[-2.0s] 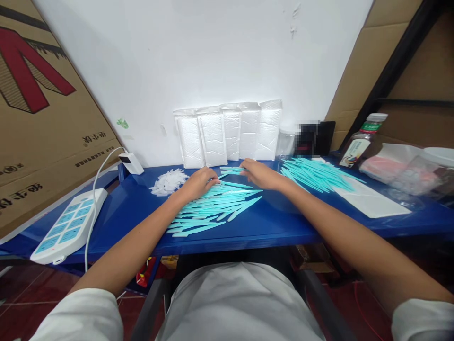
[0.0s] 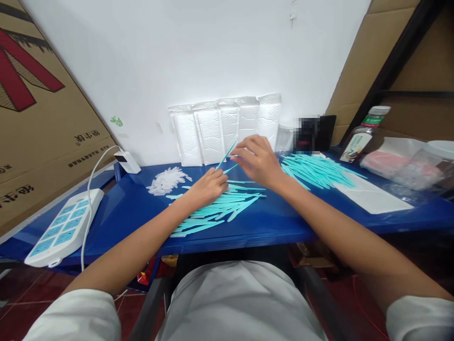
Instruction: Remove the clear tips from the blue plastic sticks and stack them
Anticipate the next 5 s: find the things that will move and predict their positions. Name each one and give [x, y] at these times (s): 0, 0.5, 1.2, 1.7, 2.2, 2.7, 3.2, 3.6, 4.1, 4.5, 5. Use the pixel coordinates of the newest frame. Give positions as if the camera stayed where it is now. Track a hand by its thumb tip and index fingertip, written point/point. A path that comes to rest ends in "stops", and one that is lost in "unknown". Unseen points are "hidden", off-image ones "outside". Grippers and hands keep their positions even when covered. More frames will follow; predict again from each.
bunch of blue plastic sticks: [225, 161] [218, 159] [212, 156] [215, 162] [220, 163] [225, 169] [231, 170] [230, 173] [219, 164] [222, 164] [224, 165]
left hand: [229, 187]/[223, 189] [223, 183]/[217, 185] [217, 177]/[214, 178] [218, 183]/[211, 186] [223, 182]/[216, 189] [227, 190]/[217, 194] [229, 192]/[219, 196] [233, 197]/[223, 199] [223, 184]/[213, 190] [225, 187]/[215, 192] [224, 189]/[214, 194]
right hand: [234, 161]/[229, 159] [235, 169]/[232, 174] [236, 175]/[236, 178] [226, 177]/[223, 179] [242, 160]/[236, 155] [233, 171]/[229, 174] [236, 166]/[232, 160] [225, 166]/[223, 174] [235, 182]/[239, 184] [232, 184]/[238, 186] [241, 160]/[237, 164]

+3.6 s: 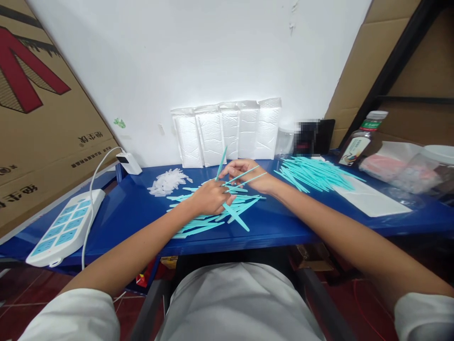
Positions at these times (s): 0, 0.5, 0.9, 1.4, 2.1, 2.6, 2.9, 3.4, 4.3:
bunch of blue plastic sticks: [231, 174] [220, 165] [223, 165] [225, 167] [226, 168] [219, 163] stops
left hand: [234, 198]/[224, 200] [224, 185]/[214, 191] [226, 189]/[216, 194] [225, 191]/[215, 195] [227, 192]/[217, 196] [223, 186]/[213, 191] [223, 185]/[213, 191] [225, 188]/[215, 194] [222, 185]/[212, 190]
right hand: [227, 168]/[224, 175] [236, 184]/[240, 186] [233, 185]/[238, 188] [242, 162]/[238, 165] [239, 164]/[234, 159] [234, 189]/[240, 188] [240, 174]/[243, 175] [235, 170]/[236, 172] [238, 176]/[241, 169]

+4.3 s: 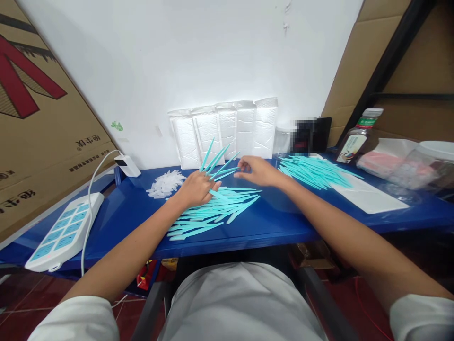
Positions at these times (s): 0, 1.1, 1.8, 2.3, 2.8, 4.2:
blue plastic stick: hidden hidden hidden [228, 190] [234, 179] [222, 168]
left hand: [219, 185]/[210, 191] [222, 187]/[212, 194] [221, 184]/[210, 194] [215, 180]/[204, 190] stops
right hand: [235, 176]/[238, 169] [233, 172]/[235, 175] [232, 176]/[232, 178] [238, 192]/[244, 188] [240, 182]/[245, 181] [230, 167]/[231, 165]

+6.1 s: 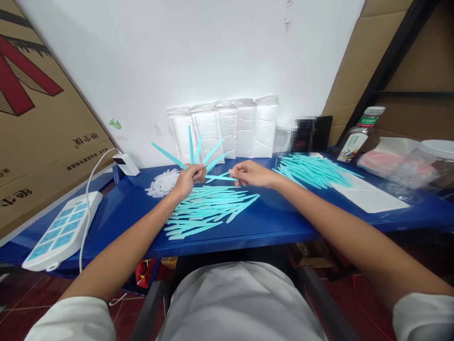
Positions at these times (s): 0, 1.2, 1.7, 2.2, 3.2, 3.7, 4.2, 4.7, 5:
left hand: [205, 165]/[191, 179] [203, 162]/[191, 178] [206, 164]/[193, 179] [199, 160]/[187, 175] [191, 157]/[182, 172] [194, 159]/[185, 174] [198, 161]/[186, 176] stops
right hand: [228, 174]/[234, 180] [234, 174]/[239, 175] [226, 174]/[231, 177] [230, 177]/[228, 176] [231, 179]/[233, 179] [227, 182]/[231, 183] [223, 181]/[230, 184] stops

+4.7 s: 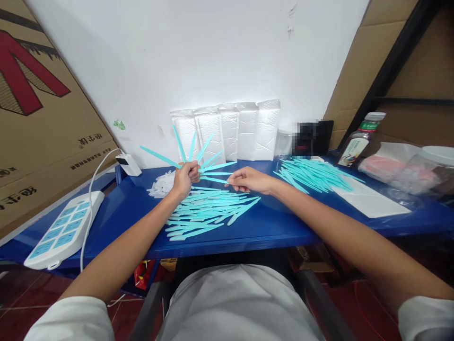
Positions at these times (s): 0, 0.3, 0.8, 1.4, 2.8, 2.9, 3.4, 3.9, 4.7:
bunch of blue plastic sticks: [195, 159] [197, 160] [194, 159] [186, 156] [194, 158] [197, 158] [200, 159] [201, 159] [196, 156]
left hand: [200, 162]/[187, 176] [201, 163]/[188, 177] [197, 161]/[185, 175] [190, 157]/[181, 172] [201, 158]/[194, 177] [203, 160]/[195, 178] [207, 165]/[197, 181] [208, 165]/[196, 181] [203, 161]/[191, 177]
right hand: [225, 182]/[232, 189] [225, 184]/[233, 191] [224, 184]/[223, 183] [232, 180]/[233, 180] [229, 171]/[232, 176] [229, 173]/[232, 176] [231, 170]/[233, 175] [226, 177]/[230, 183] [237, 189]/[243, 188]

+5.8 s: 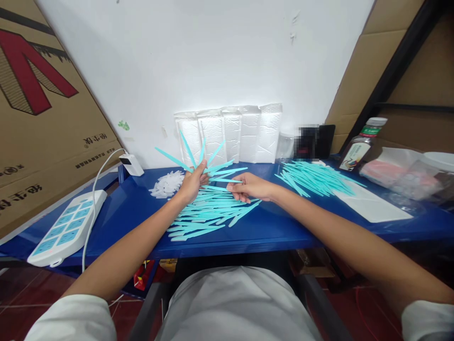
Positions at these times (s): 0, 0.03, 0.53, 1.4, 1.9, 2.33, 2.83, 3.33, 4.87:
bunch of blue plastic sticks: [202, 163] [202, 163] [198, 161] [197, 162] [195, 161] [187, 158] [204, 166] [200, 164] [196, 162]
blue plastic stick: hidden hidden hidden [217, 178] [220, 175] [252, 149] hidden hidden hidden
left hand: [208, 157]/[200, 175] [208, 157]/[201, 174] [205, 156]/[197, 171] [204, 156]/[198, 173] [200, 152]/[192, 170] [193, 151]/[188, 163] [213, 162]/[205, 179] [208, 158]/[200, 178] [202, 156]/[195, 177]
right hand: [224, 189]/[232, 193] [224, 189]/[231, 193] [223, 189]/[224, 184] [223, 178]/[223, 187] [231, 172]/[237, 185] [252, 158]/[252, 161] [233, 176]/[235, 179] [229, 171]/[235, 184] unknown

